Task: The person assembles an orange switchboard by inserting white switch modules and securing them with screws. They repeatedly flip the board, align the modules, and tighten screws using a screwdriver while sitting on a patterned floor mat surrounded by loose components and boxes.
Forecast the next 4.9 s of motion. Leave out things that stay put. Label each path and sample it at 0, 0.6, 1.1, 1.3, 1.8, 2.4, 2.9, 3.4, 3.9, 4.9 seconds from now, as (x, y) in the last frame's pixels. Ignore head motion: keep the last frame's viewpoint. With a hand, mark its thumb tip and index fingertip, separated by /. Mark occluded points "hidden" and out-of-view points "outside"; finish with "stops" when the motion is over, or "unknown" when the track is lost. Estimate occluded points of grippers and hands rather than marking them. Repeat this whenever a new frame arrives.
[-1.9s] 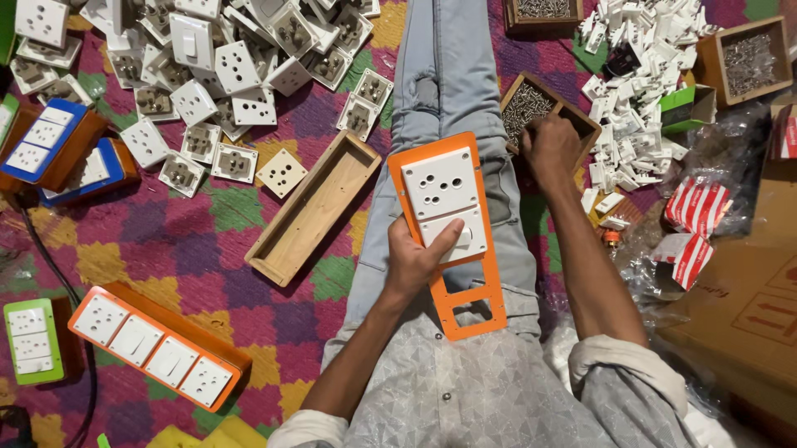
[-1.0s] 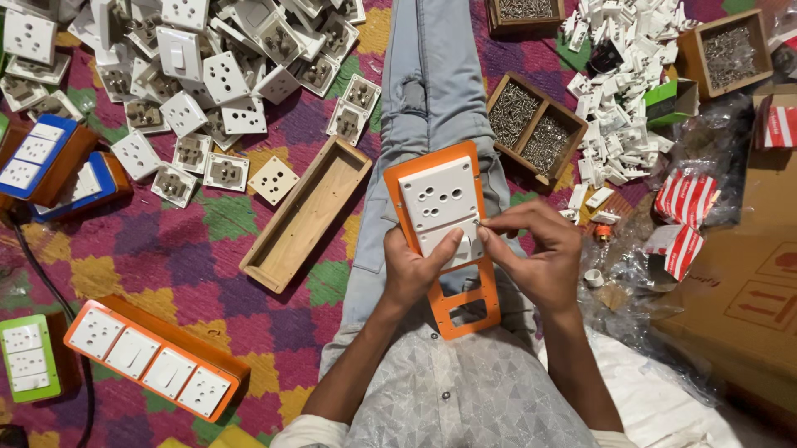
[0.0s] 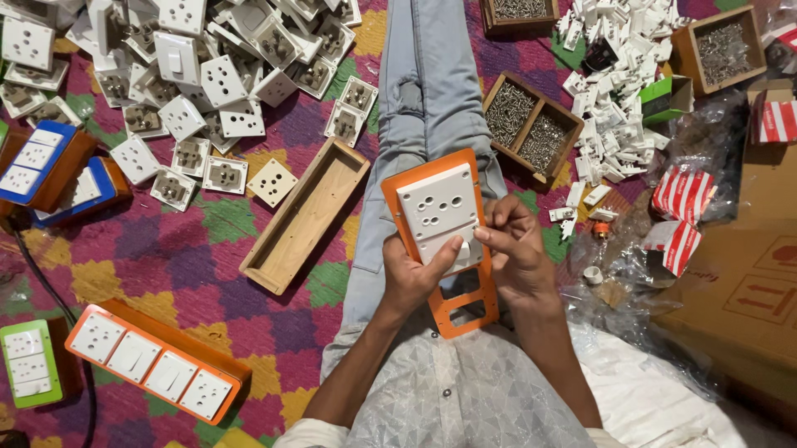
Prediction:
orange switchboard plate: (442, 241) (439, 241) (449, 235) (462, 245) (477, 294) (377, 146) (415, 145) stops
left hand: (457, 242)/(456, 225) (446, 237)/(446, 220) (428, 227)/(379, 183) (442, 269)/(445, 206) (400, 294)/(431, 254) (370, 244)/(389, 207) (391, 219)/(433, 200) (394, 217)/(432, 206) stops
right hand: (481, 237)/(503, 225) (473, 231)/(491, 220) (486, 235)/(478, 229) (496, 236)/(488, 229) (480, 278)/(482, 265) (552, 149)/(555, 144) (536, 159)/(534, 150) (536, 157)/(542, 152) (542, 150)/(548, 146) (538, 152)/(538, 143)

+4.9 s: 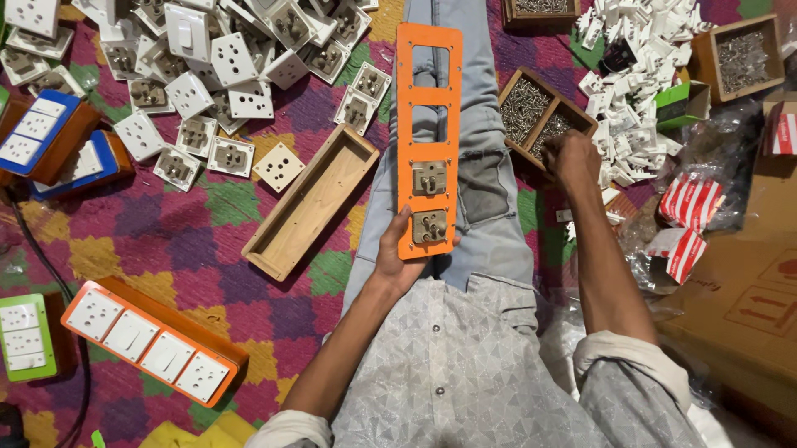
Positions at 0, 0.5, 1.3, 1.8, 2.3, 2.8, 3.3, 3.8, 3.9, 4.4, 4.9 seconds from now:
right hand: (546, 151)/(546, 142) (542, 153)/(544, 142) (541, 156)/(546, 149) (459, 200)/(460, 190) (460, 200)/(462, 190) (454, 198)/(455, 188) stops

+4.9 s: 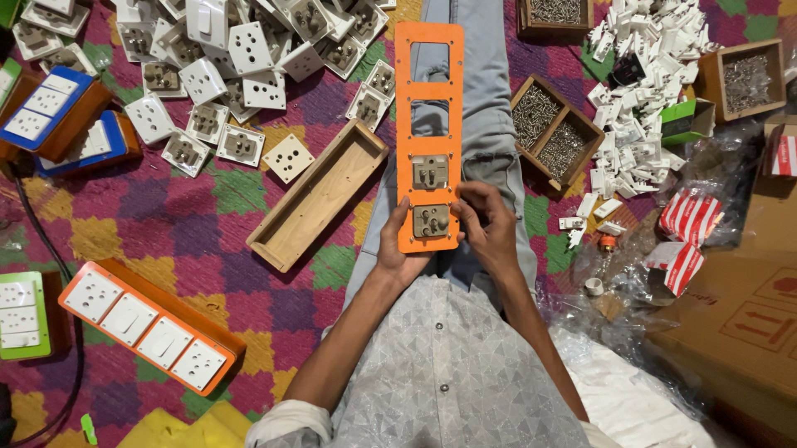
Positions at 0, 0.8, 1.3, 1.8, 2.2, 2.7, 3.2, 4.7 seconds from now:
orange switchboard plate: (428, 137) (455, 151) (442, 174) (435, 172) (440, 174) (444, 175) (446, 175) (418, 173)
left hand: (402, 199)/(438, 189) (439, 223)/(423, 190) (445, 225)/(446, 215) (441, 220)/(446, 213) (447, 224)/(448, 214) (450, 225)/(450, 214) (451, 227)/(448, 216) (435, 237)/(377, 185)
right hand: (457, 204)/(460, 191) (467, 242)/(476, 214) (530, 156)/(531, 157) (528, 136)/(530, 131) (534, 131)/(538, 129) (556, 138)/(556, 130) (471, 237)/(476, 228) (464, 245)/(459, 228)

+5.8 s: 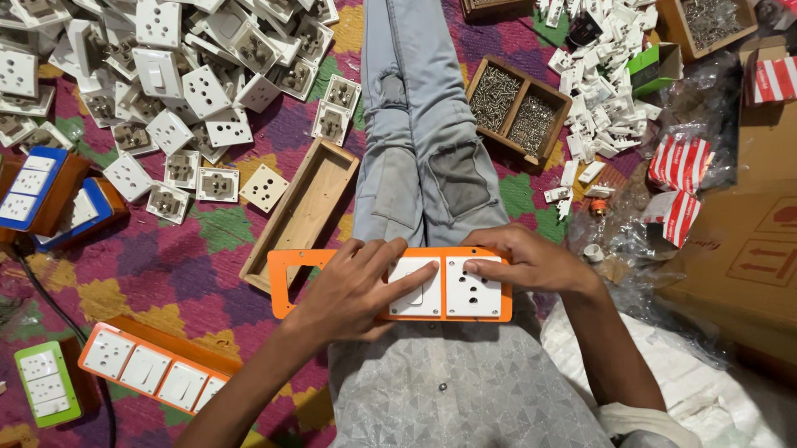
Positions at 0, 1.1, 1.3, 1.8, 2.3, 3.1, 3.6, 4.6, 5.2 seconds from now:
orange switchboard plate: (391, 285) (398, 211) (401, 210) (403, 211) (411, 210) stops
left hand: (392, 318)/(435, 266) (377, 221)/(418, 184) (382, 220)/(419, 180) (385, 219)/(413, 174) (380, 207)/(420, 180) (385, 200)/(420, 182) (382, 201)/(417, 184) (381, 200)/(415, 182) (379, 204)/(422, 184)
right hand: (469, 270)/(460, 265) (535, 141)/(538, 134) (539, 139)/(540, 132) (546, 131)/(547, 129) (546, 120)/(551, 118) (433, 174)/(432, 166) (434, 183)/(431, 171) (437, 192)/(437, 168) (438, 187)/(441, 166)

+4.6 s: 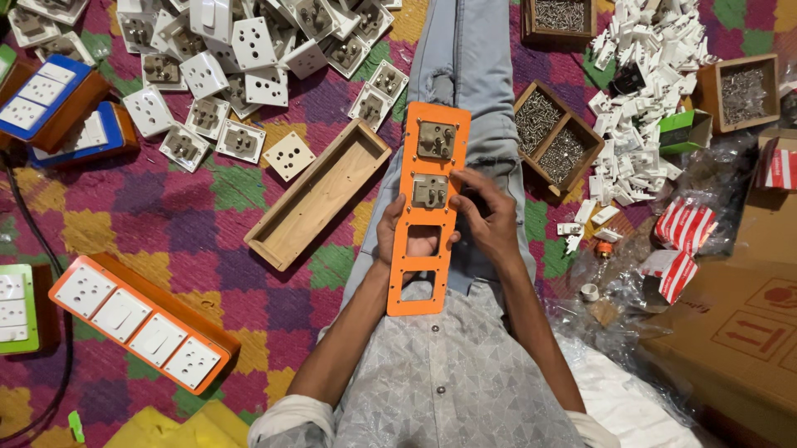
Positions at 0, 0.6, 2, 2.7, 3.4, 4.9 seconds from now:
orange switchboard plate: (427, 209) (430, 208) (481, 207) (448, 208) (461, 199) (457, 191)
left hand: (399, 194)/(436, 184) (396, 197)/(441, 188) (459, 231)/(451, 210) (428, 209)/(409, 193) (444, 205)/(427, 185) (435, 204)/(424, 180)
right hand: (454, 199)/(459, 176) (457, 194)/(464, 174) (512, 203)/(499, 175) (483, 208)/(474, 184) (501, 202)/(509, 189) (327, 82)/(310, 62)

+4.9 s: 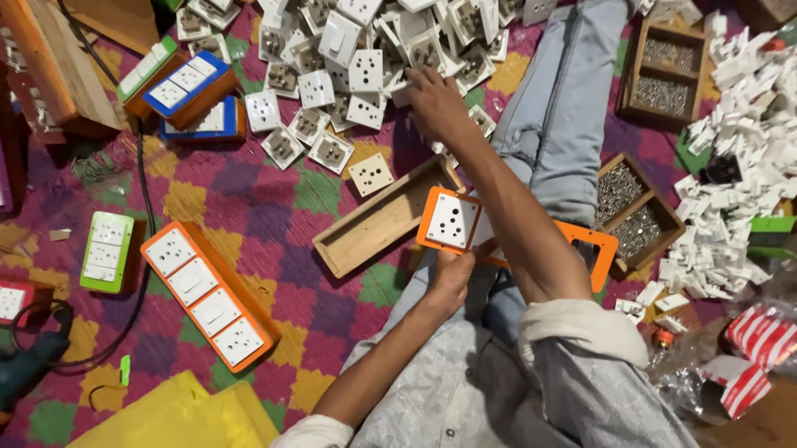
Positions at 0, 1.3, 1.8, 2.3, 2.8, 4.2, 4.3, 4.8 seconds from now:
orange switchboard plate: (514, 239) (548, 231) (567, 207) (558, 208) (556, 231) (529, 252) (529, 253) (521, 253)
white switch module: (339, 39) (339, 39) (339, 39) (339, 39) (339, 39) (366, 62) (430, 114) (551, 273)
left hand: (490, 246)/(483, 220) (516, 246)/(525, 227) (543, 218)/(546, 198) (558, 220)/(538, 192) (466, 227)/(443, 197) (390, 91)/(374, 41) (419, 128)/(431, 92) (518, 273)/(573, 255)
right hand: (415, 111)/(404, 91) (347, 230)/(342, 212) (389, 252)/(372, 233) (564, 251)/(605, 203) (579, 274)/(614, 230) (580, 304)/(609, 286) (577, 297)/(599, 277) (545, 289)/(545, 276)

